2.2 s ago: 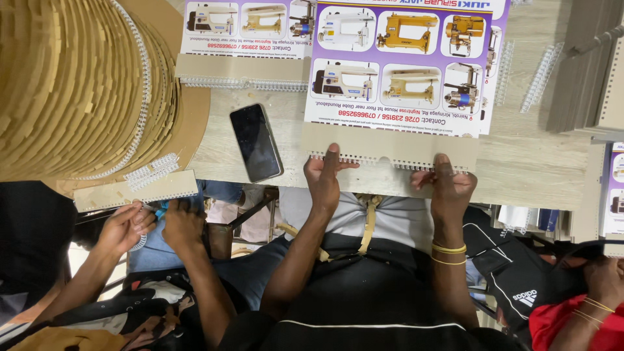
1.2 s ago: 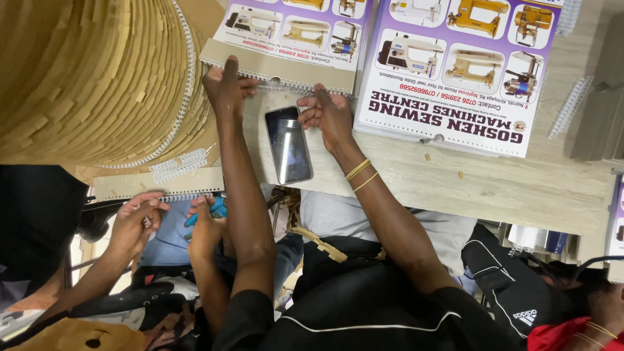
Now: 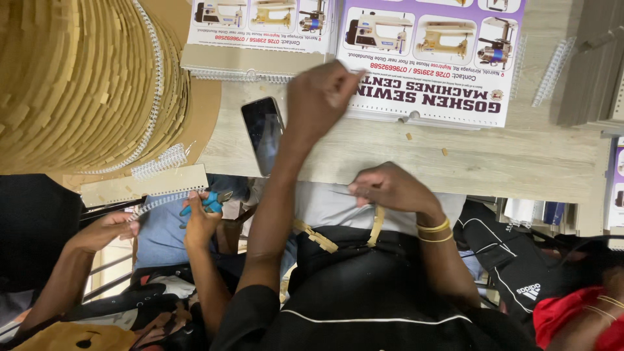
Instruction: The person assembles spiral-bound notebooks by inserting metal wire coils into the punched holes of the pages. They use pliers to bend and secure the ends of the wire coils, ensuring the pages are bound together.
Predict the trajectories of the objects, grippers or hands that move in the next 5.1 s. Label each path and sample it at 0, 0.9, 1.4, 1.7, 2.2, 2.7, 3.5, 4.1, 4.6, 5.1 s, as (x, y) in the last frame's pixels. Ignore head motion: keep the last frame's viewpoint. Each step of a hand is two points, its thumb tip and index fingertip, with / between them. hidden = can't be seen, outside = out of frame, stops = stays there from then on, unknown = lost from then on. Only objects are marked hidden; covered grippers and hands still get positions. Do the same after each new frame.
left hand: (361, 74)/(347, 94) (486, 76)/(469, 87) (482, 64)/(484, 69) (506, 55)/(499, 54) (504, 44)/(493, 32) (506, 48)/(493, 26) (496, 49)/(490, 30) (484, 46)/(476, 29) (391, 32)/(383, 23) (390, 17)/(382, 16)
right hand: (351, 193)/(353, 202) (506, 104)/(522, 142) (474, 98)/(486, 120) (467, 107)/(480, 126) (468, 118)/(481, 134) (468, 119)/(481, 133) (468, 120)/(480, 132) (464, 149)/(486, 91) (443, 145)/(467, 89) (366, 127)/(386, 119)

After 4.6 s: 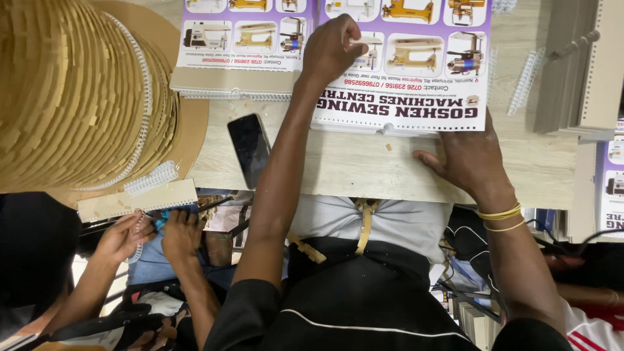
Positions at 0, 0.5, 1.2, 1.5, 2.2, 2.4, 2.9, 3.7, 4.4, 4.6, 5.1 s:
set of purple calendar pages: (402, 54) (403, 54) (406, 67) (402, 69) (401, 71) (401, 71) (401, 73) (402, 80) (402, 86) stops
punched cardboard strip: hidden hidden hidden (601, 55) (607, 60) (609, 56) (610, 60) (436, 134) (397, 149) stops
left hand: (364, 48)/(355, 40) (361, 35)/(354, 34) (312, 146)/(328, 157) (317, 148)/(325, 150) (311, 147)/(320, 151) (314, 146)/(323, 149) (314, 147)/(324, 149) (319, 147)/(327, 147) (317, 153)/(324, 150) stops
right hand: (418, 154)/(436, 100) (341, 138)/(362, 130) (441, 146)/(428, 179) (467, 160)/(455, 176) (593, 84)/(601, 111) (598, 84)/(603, 105) (598, 80)/(609, 102) (486, 170)/(494, 138) (443, 168)/(442, 141) (446, 162)/(449, 131) (513, 83)/(502, 86)

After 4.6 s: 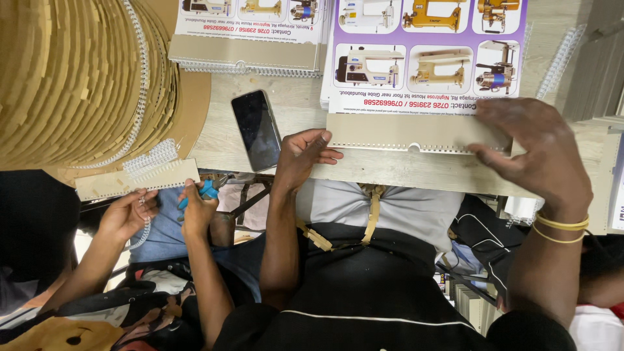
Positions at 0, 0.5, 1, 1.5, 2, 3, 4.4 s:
short white wire coil: hidden (566, 41) (535, 57) (539, 53) (361, 142) (369, 143) (364, 141)
right hand: (469, 150)/(475, 115) (543, 63)/(530, 66) (535, 52)/(532, 56) (537, 50)/(540, 54) (384, 144)/(366, 143) (337, 178)/(344, 191) (394, 134)/(392, 148)

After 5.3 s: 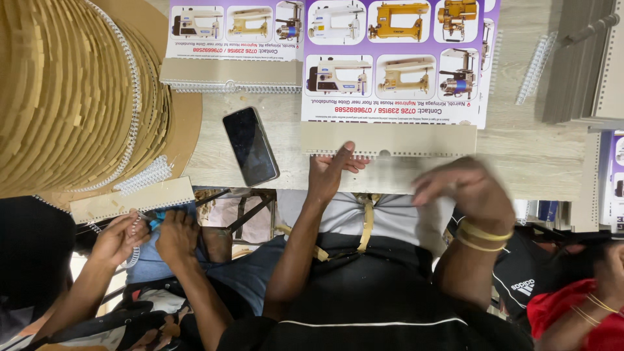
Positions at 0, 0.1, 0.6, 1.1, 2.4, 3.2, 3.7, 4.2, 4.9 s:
set of purple calendar pages: (393, 68) (385, 68) (384, 70) (383, 75) (385, 76) (382, 73) (383, 73) (380, 78) (258, 58)
punched cardboard strip: (388, 139) (381, 140) (377, 141) (379, 143) (380, 142) (376, 145) (375, 145) (373, 150) (252, 123)
short white wire coil: (341, 153) (334, 153) (330, 153) (331, 155) (334, 156) (331, 158) (330, 159) (329, 162) (200, 142)
short white wire coil: hidden hidden (519, 50) (523, 48) (408, 162) (417, 161) (416, 163) (414, 167) (297, 138)
left hand: (355, 143)/(361, 163) (346, 144)/(355, 162) (342, 146)/(351, 164) (363, 154)/(368, 163) (384, 150)/(390, 164) (382, 162)/(374, 178) (387, 168)/(380, 175) (388, 165)/(384, 167) (198, 135)/(202, 137)
right hand: (436, 190)/(416, 202) (509, 75)/(491, 86) (510, 50)/(508, 55) (538, 59)/(516, 57) (397, 160)/(400, 161) (404, 159)/(406, 182) (446, 157)/(440, 167) (459, 157)/(441, 163) (301, 138)/(287, 164)

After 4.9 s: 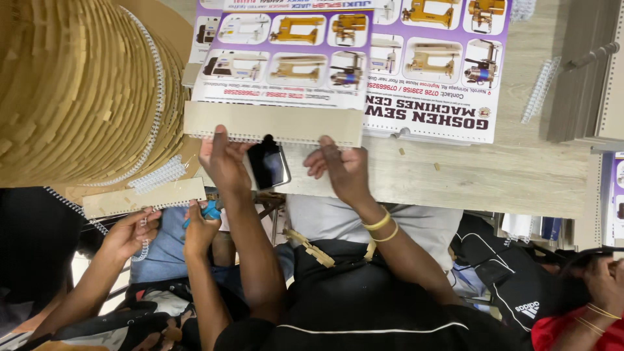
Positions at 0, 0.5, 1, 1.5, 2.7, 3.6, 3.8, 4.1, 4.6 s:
set of purple calendar pages: (285, 63) (256, 38) (259, 32) (264, 38) stops
set of purple calendar pages: (434, 59) (434, 59) (434, 59) (434, 59) (422, 53) (416, 54) stops
punched cardboard strip: (273, 124) (250, 80) (256, 76) (251, 80) stops
short white wire coil: (224, 137) (210, 89) (223, 87) (218, 88) stops
short white wire coil: (314, 142) (286, 94) (293, 92) (286, 93) stops
left hand: (222, 132)/(224, 134) (205, 79)/(205, 88) (205, 61)/(215, 94) (417, 101)/(385, 125) (480, 60)/(474, 69) (462, 64)/(475, 32) (478, 60)/(469, 43) (455, 64)/(471, 53) (470, 63)/(471, 48)
right hand: (324, 139)/(308, 163) (288, 88)/(270, 108) (282, 113)/(273, 111) (504, 139)/(487, 172) (441, 126)/(453, 139) (447, 133)/(461, 148) stops

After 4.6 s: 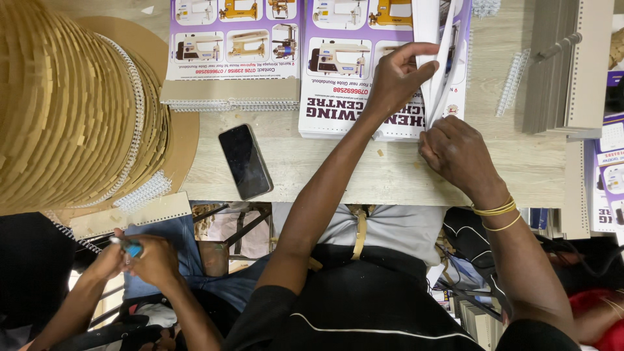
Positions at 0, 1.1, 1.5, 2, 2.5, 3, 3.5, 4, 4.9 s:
set of purple calendar pages: (378, 59) (387, 60) (387, 64) (387, 60) (389, 80) (391, 83) (386, 83) stops
left hand: (436, 63)/(437, 48) (355, 38)/(355, 38) (340, 39)/(333, 46) (324, 28)/(319, 28) (300, 141)/(317, 153) (311, 147)/(317, 144) (306, 145)/(313, 141) stops
right hand: (421, 134)/(436, 147) (413, 154)/(435, 136) (348, 164)/(356, 132) (412, 110)/(391, 123) (415, 145)/(398, 159) (489, 144)/(488, 159) (483, 142)/(459, 158) (575, 70)/(600, 98) (580, 75)/(596, 102)

